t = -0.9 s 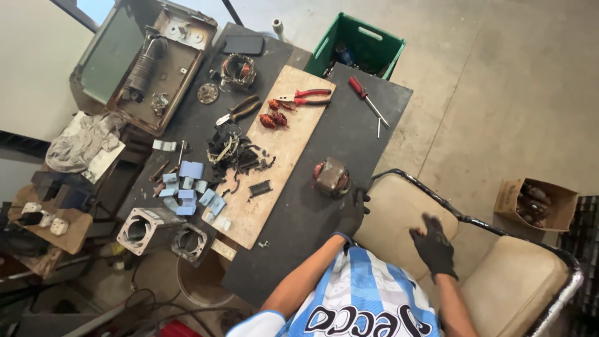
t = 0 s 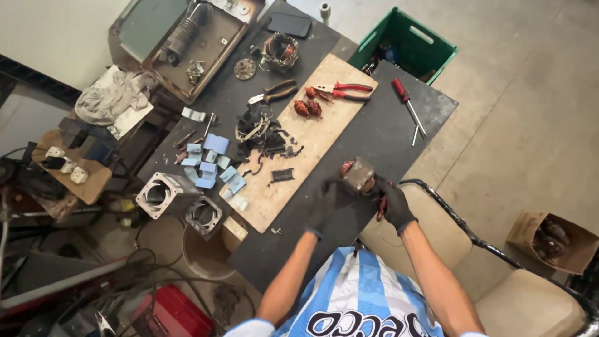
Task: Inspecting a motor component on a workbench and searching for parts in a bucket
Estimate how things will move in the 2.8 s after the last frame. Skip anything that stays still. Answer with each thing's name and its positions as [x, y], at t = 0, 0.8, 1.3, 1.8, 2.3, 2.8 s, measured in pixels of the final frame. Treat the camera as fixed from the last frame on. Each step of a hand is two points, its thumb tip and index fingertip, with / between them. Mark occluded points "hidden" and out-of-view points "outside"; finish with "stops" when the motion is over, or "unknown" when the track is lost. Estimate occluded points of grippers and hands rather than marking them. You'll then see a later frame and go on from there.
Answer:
motor stator with brown steel core and copper windings: [358, 176] [356, 176] [356, 178] [362, 175] [356, 160] [355, 164]
small red-handled hand tool: [382, 207] [379, 207] [397, 203] [482, 278] [450, 282] [491, 328]
left hand: [337, 182]/[332, 182] [340, 161]/[342, 162] [345, 165]/[343, 164] [376, 181]/[348, 157] [365, 164]/[353, 139] [365, 249]/[352, 230]
right hand: [376, 184]/[375, 182] [369, 186]/[370, 182] [388, 200]/[389, 199] [469, 271]/[464, 271] [439, 271]/[435, 267] [487, 295]/[482, 286]

